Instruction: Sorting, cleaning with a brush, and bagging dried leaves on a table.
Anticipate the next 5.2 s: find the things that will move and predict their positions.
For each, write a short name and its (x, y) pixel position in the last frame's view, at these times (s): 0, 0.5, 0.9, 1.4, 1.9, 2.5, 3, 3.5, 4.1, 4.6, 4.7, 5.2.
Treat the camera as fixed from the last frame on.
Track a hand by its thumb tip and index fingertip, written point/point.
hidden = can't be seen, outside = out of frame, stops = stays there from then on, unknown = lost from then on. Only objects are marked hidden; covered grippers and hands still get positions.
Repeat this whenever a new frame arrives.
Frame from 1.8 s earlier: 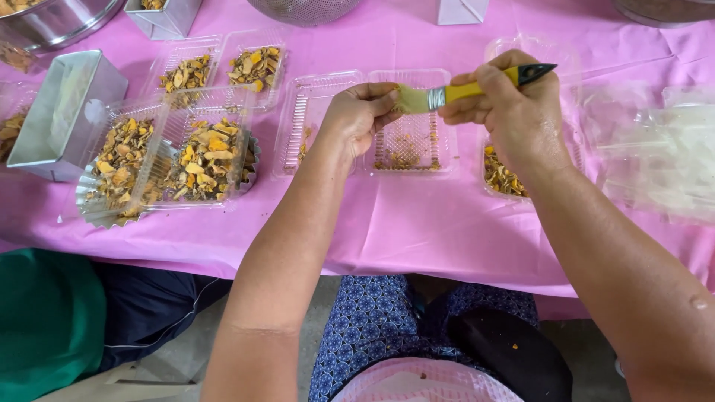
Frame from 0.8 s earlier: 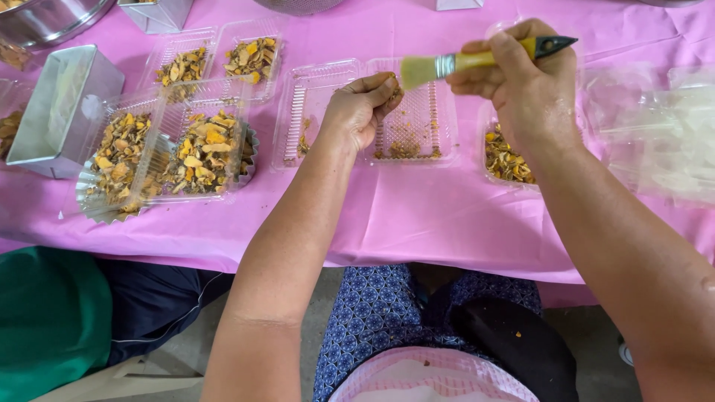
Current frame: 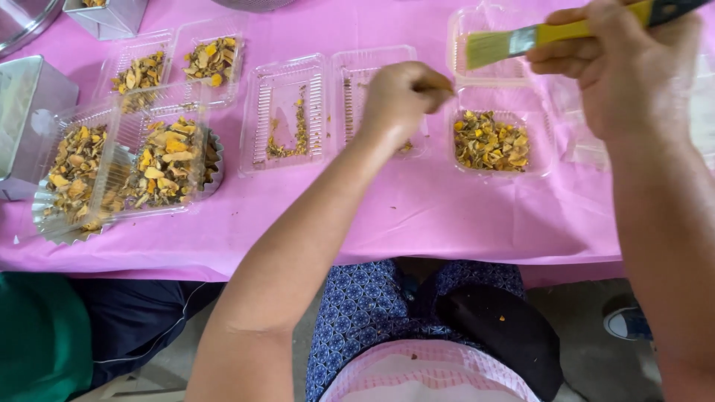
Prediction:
yellow-handled paintbrush: (581, 29) (618, 56) (588, 62) (528, 97) stops
left hand: (449, 91)/(457, 89) (516, 117)/(504, 117) (501, 118)/(482, 130) (369, 120)/(371, 124) (332, 137)/(365, 133) (334, 138)/(353, 136) (350, 137)/(365, 140) (338, 152)/(355, 155) (370, 136)/(380, 144) (381, 108)/(387, 101) (383, 124)/(388, 118) (373, 132)/(407, 131)
right hand: (586, 2)/(576, 21) (632, 31)/(632, 41) (583, 58)/(582, 61) (545, 101)/(508, 98) (492, 130)/(489, 134) (504, 122)/(502, 123) (490, 118)/(485, 118) (441, 106)/(433, 106) (402, 222)/(393, 213) (394, 169)/(385, 162) (394, 167)/(386, 162) (390, 172)/(386, 167)

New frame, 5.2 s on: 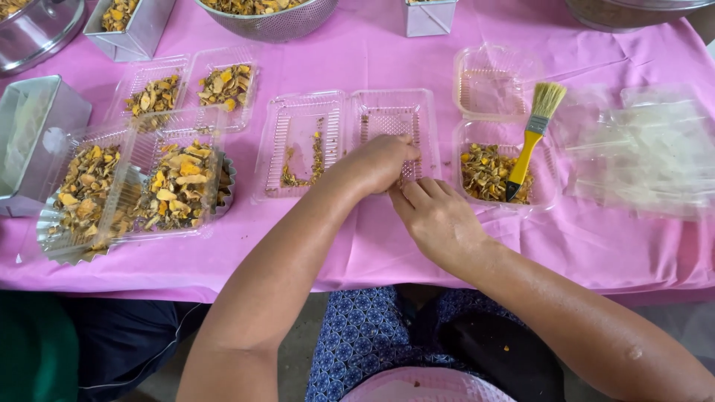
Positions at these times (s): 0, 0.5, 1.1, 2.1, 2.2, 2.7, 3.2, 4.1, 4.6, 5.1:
yellow-handled paintbrush: (533, 138) (533, 138) (533, 138) (533, 138) (533, 138) (533, 138) (529, 135) (437, 171) (429, 174) (422, 174)
left hand: (387, 163)/(419, 163) (374, 185)/(386, 185) (376, 193)/(406, 195) (374, 183)/(385, 190) (374, 180)/(383, 190) (374, 182)/(382, 181) (366, 171)/(378, 178) (389, 184)/(406, 181) (391, 180)/(402, 187) (384, 171)/(387, 169)
right hand: (404, 202)/(399, 196) (403, 198)/(401, 193) (405, 196)/(394, 186) (409, 196)/(398, 189) (410, 193)/(398, 187) (459, 172)/(443, 167) (546, 175)/(507, 158) (434, 204)/(417, 201) (427, 195)/(419, 194) (418, 196)/(411, 194)

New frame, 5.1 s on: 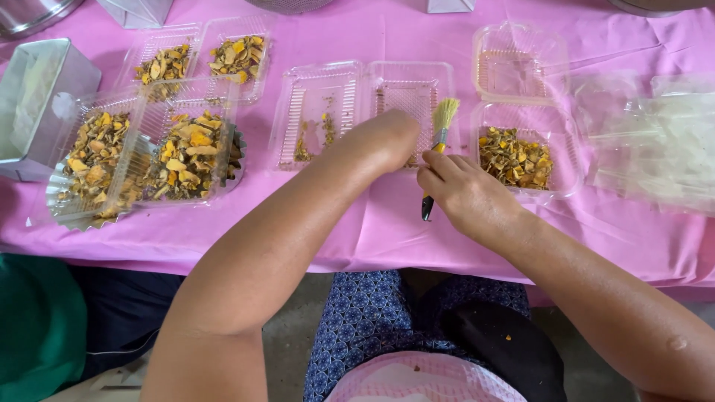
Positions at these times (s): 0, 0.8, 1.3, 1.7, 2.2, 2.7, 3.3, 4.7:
yellow-handled paintbrush: (437, 155) (432, 157) (433, 155) (434, 157) (436, 153) (435, 125) (431, 131) (451, 147)
left hand: (396, 153)/(398, 151) (415, 153)/(420, 148) (412, 158)/(418, 150) (416, 163)/(422, 153) (408, 168)/(414, 156) (395, 150)/(414, 148) (373, 172)/(380, 162) (383, 175)/(384, 169)
right hand: (431, 178)/(424, 175) (429, 182)/(422, 183) (428, 181)/(420, 181) (429, 183)/(422, 185) (433, 178)/(424, 180) (456, 149)/(433, 149) (417, 155)/(413, 161) (424, 175)/(420, 174)

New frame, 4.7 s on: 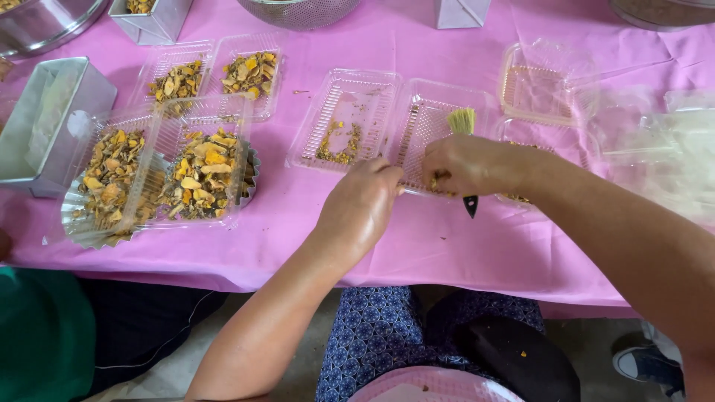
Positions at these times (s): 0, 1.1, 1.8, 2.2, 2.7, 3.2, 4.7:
yellow-handled paintbrush: (466, 162) (464, 159) (464, 159) (460, 156) (564, 93) (524, 97) outside
pinch of dried yellow-brown pieces: (440, 176) (444, 128) (436, 116) (427, 109) (420, 107) (431, 115) hidden
left hand: (398, 191)/(399, 185) (434, 120)/(436, 113) (431, 116)/(429, 110) (421, 110)/(419, 99) (415, 108)/(411, 96) (432, 120)/(425, 106) (561, 148)/(551, 174)
right hand: (439, 190)/(435, 188) (450, 124)/(430, 125) (500, 153)/(465, 157) (485, 179)/(453, 181) (566, 86)/(583, 81) (537, 74)/(546, 78) outside

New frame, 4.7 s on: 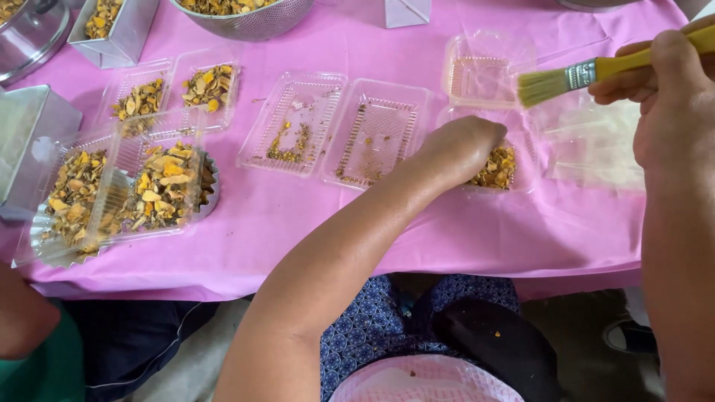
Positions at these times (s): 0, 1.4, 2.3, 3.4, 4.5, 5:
yellow-handled paintbrush: (620, 66) (404, 108) (379, 149) (373, 135) (379, 143) (378, 140)
clear clamshell tray with crumbs: (337, 130) (337, 130) (330, 139) (316, 145) stops
left hand: (495, 131)/(491, 156) (351, 150)/(380, 141) (342, 207)/(351, 199) (343, 198)/(349, 208) (356, 207)/(356, 213) (359, 210)/(364, 211)
right hand: (661, 40)/(621, 57) (398, 116)/(395, 105) (409, 162)/(385, 169) (416, 175)/(391, 187) (393, 184)/(390, 189) (393, 186)/(382, 185)

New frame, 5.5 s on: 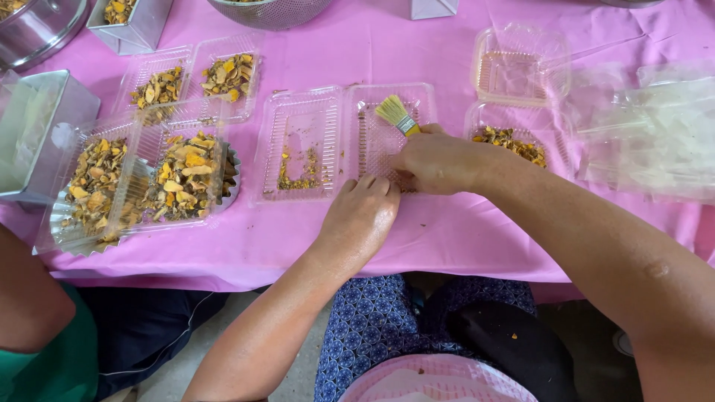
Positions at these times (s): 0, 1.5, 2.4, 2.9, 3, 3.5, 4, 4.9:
yellow-handled paintbrush: (416, 134) (425, 119) (439, 102) stops
small clear plastic bag: hidden hidden (623, 113) (602, 61) (574, 85) (536, 76) (499, 65) (458, 58)
left hand: (384, 205)/(389, 204) (392, 192)/(393, 187) (398, 165)/(427, 138) (512, 167)/(525, 45) (525, 142)/(564, 21) (531, 124)/(547, 33) (518, 111)/(491, 8) (420, 26)/(432, 24)
right hand: (410, 181)/(411, 185) (410, 148)/(401, 147) (623, 130)/(637, 154) (682, 83)/(682, 76) (606, 96)/(612, 94) (557, 80)/(566, 67) (504, 110)/(507, 79) (502, 103)/(505, 76)

